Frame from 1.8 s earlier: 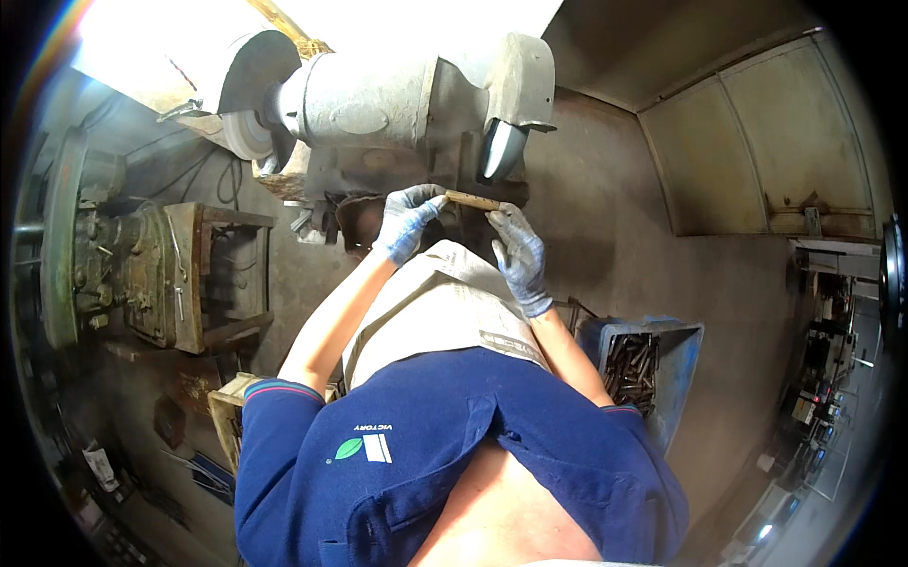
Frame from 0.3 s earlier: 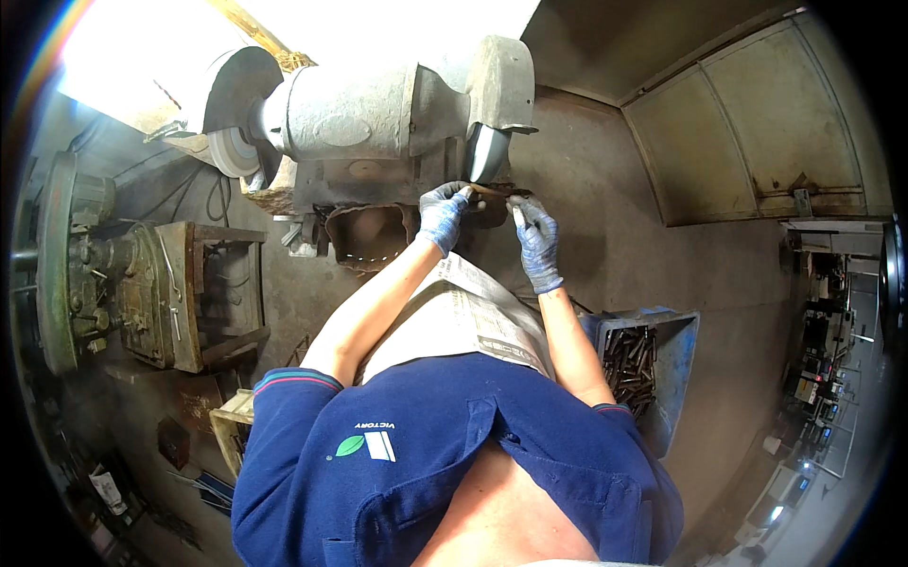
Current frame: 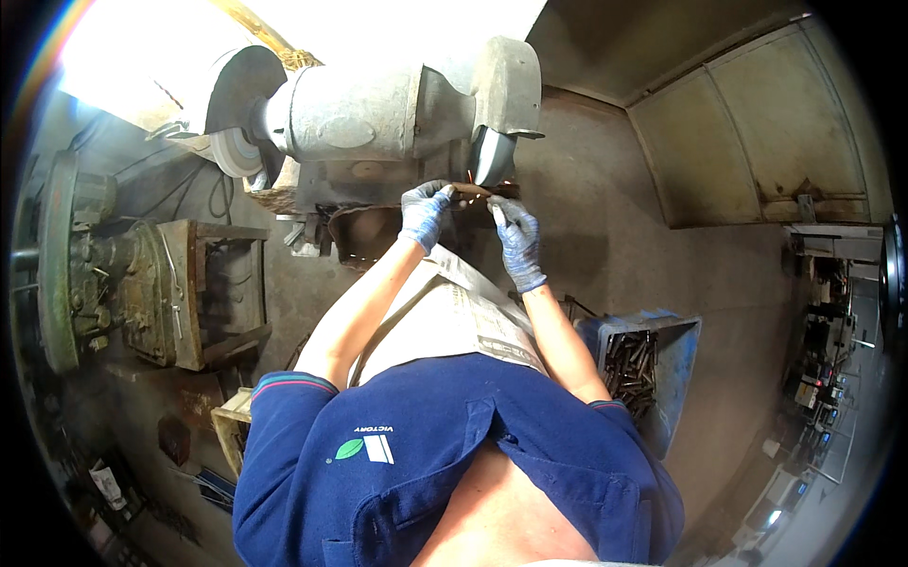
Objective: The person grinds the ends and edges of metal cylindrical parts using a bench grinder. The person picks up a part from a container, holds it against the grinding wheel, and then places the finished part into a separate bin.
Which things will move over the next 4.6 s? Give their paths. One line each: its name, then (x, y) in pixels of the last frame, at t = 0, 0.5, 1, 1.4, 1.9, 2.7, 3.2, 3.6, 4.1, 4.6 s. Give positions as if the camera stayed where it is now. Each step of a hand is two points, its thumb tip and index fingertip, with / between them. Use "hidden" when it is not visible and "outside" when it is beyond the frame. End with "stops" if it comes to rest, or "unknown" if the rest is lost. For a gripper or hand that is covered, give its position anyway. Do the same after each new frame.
short metal tube with drilled holes: (471, 190) (488, 194) (461, 186) (465, 200) (484, 199) (456, 189) (510, 260) (644, 364) hidden hidden
left hand: (453, 186)/(456, 186) (469, 184)/(471, 189) (442, 180)/(447, 183) (434, 200)/(439, 196) (457, 197)/(461, 194) (429, 186)/(435, 184) (477, 253)/(484, 243) (435, 277)/(439, 272) (327, 315)/(329, 310) (262, 442)/(259, 440)
right hand: (491, 208)/(492, 203) (507, 208)/(504, 205) (486, 204)/(481, 197) (483, 233)/(485, 212) (507, 225)/(503, 211) (476, 223)/(477, 202) (496, 319)/(525, 285) (603, 368)/(623, 362) (473, 310)/(468, 307) (433, 289)/(442, 295)

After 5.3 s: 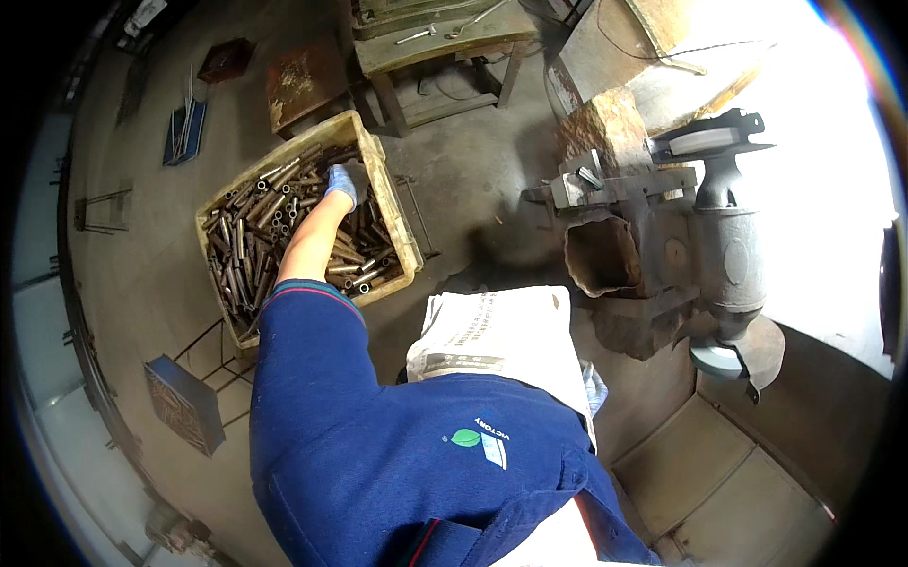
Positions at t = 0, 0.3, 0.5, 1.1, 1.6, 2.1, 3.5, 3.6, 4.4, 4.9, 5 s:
short metal tube with drilled holes: hidden hidden (347, 172) (587, 299) (647, 358) (648, 371) (669, 362) (669, 361) (678, 353) stops
left hand: (360, 179)/(359, 174) (357, 180)/(356, 179) (344, 174)/(339, 168) (599, 298)/(582, 301) (649, 352)/(644, 350) (633, 354)/(637, 343) (663, 340)/(665, 339) (664, 340)/(666, 338) (676, 341)/(677, 342) (675, 330)/(675, 331) (675, 337)/(674, 339)
right hand: (591, 365)/(581, 363) (586, 376)/(576, 373) (585, 374)/(578, 373) (590, 362)/(599, 339) (599, 396)/(627, 382) (650, 414)/(648, 394) (655, 387)/(664, 381) (655, 385)/(664, 380) (669, 378)/(671, 373) (669, 366)/(669, 358) (666, 373)/(665, 365)

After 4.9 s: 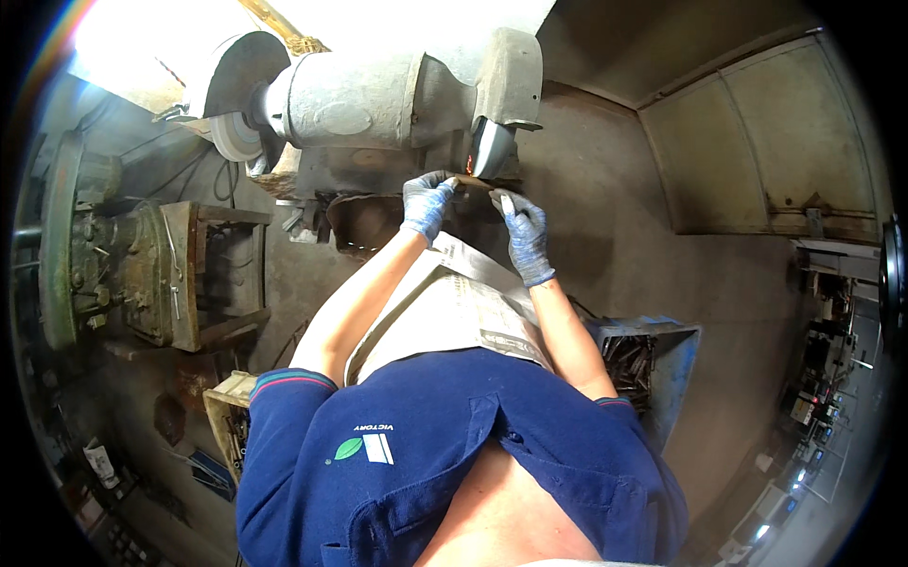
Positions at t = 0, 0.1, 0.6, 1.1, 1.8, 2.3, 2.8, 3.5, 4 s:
short metal tube with drilled holes: (474, 183) (485, 185) (462, 178) (471, 196) (488, 186) (465, 179) (460, 200) (476, 225) (483, 210)
left hand: (458, 179)/(461, 178) (469, 180)/(473, 180) (444, 176)/(450, 175) (442, 194)/(445, 189) (471, 180)/(474, 181) (446, 174)/(451, 175) (430, 199)/(434, 193) (441, 204)/(445, 209) (454, 207)/(455, 198)
right hand: (501, 199)/(495, 192) (513, 202)/(507, 196) (490, 199)/(483, 192) (491, 232)/(491, 210) (515, 208)/(511, 199) (493, 197)/(487, 188) (482, 239)/(482, 216) (484, 287)/(499, 245) (505, 250)/(505, 229)

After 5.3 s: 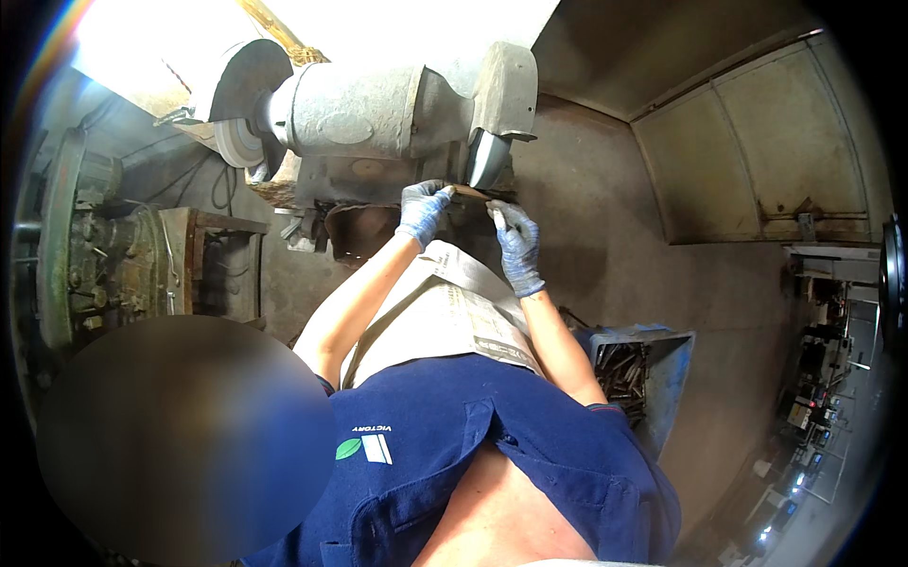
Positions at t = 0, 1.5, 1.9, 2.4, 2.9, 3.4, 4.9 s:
short metal tube with drilled holes: (471, 193) (498, 258) (520, 290) (496, 232) (485, 195) (463, 191) hidden
left hand: (453, 187)/(458, 189) (461, 254)/(470, 242) (485, 278)/(495, 267) (462, 227)/(469, 220) (465, 189)/(467, 191) (446, 183)/(447, 185) (428, 267)/(429, 257)
right hand: (491, 212)/(492, 207) (491, 311)/(516, 281) (504, 345)/(535, 318) (497, 284)/(513, 256) (507, 213)/(504, 207) (490, 206)/(483, 203) (510, 305)/(520, 305)

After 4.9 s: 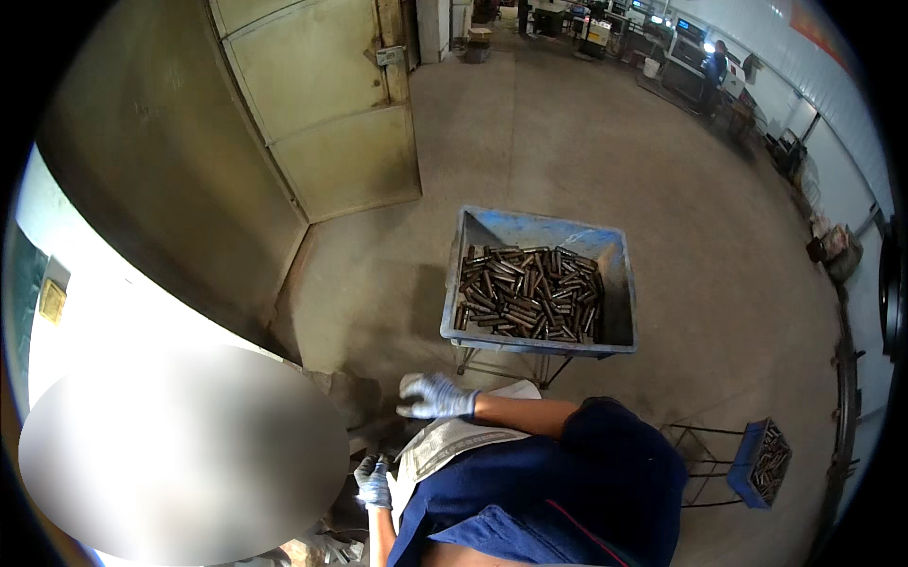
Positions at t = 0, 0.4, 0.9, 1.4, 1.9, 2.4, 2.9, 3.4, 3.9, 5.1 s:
short metal tube with drilled holes: hidden hidden hidden hidden hidden hidden outside (363, 565) (360, 513) (337, 465)
left hand: (385, 459)/(378, 456) (402, 469)/(400, 469) (400, 492)/(403, 491) (462, 523)/(460, 520) outside outside outside outside/(334, 561) (344, 507)/(340, 495) (340, 483)/(336, 476)
right hand: (402, 411)/(407, 399) (426, 453)/(445, 446) (396, 467)/(406, 459) (425, 471)/(430, 466) (424, 468)/(428, 462) (423, 449)/(428, 443) (398, 480)/(397, 477) (385, 554)/(382, 557) (390, 518)/(371, 512) (354, 452)/(348, 457)

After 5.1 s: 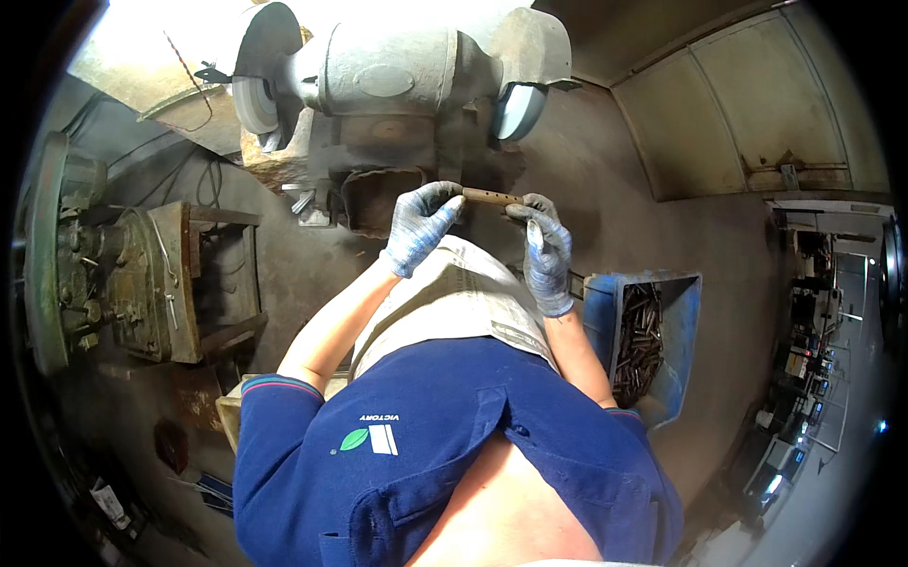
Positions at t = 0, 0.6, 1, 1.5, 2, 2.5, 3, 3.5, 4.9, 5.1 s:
short metal tube with drilled holes: (491, 197) (502, 159) (510, 150) (485, 148) (504, 152) (475, 146) (495, 161) (514, 169) (483, 146) (481, 148)
left hand: (461, 202)/(465, 194) (479, 159)/(481, 157) (492, 149)/(496, 149) (467, 146)/(470, 147) (488, 146)/(489, 148) (455, 143)/(457, 145) (463, 168)/(466, 164) (478, 155)/(479, 162) (468, 144)/(470, 145) (464, 142)/(466, 145)
right hand: (526, 222)/(512, 212) (522, 187)/(523, 173) (534, 171)/(532, 162) (509, 165)/(506, 161) (531, 168)/(522, 162) (503, 161)/(494, 156) (526, 194)/(522, 172) (531, 219)/(534, 184) (512, 164)/(505, 157) (509, 163)/(501, 156)

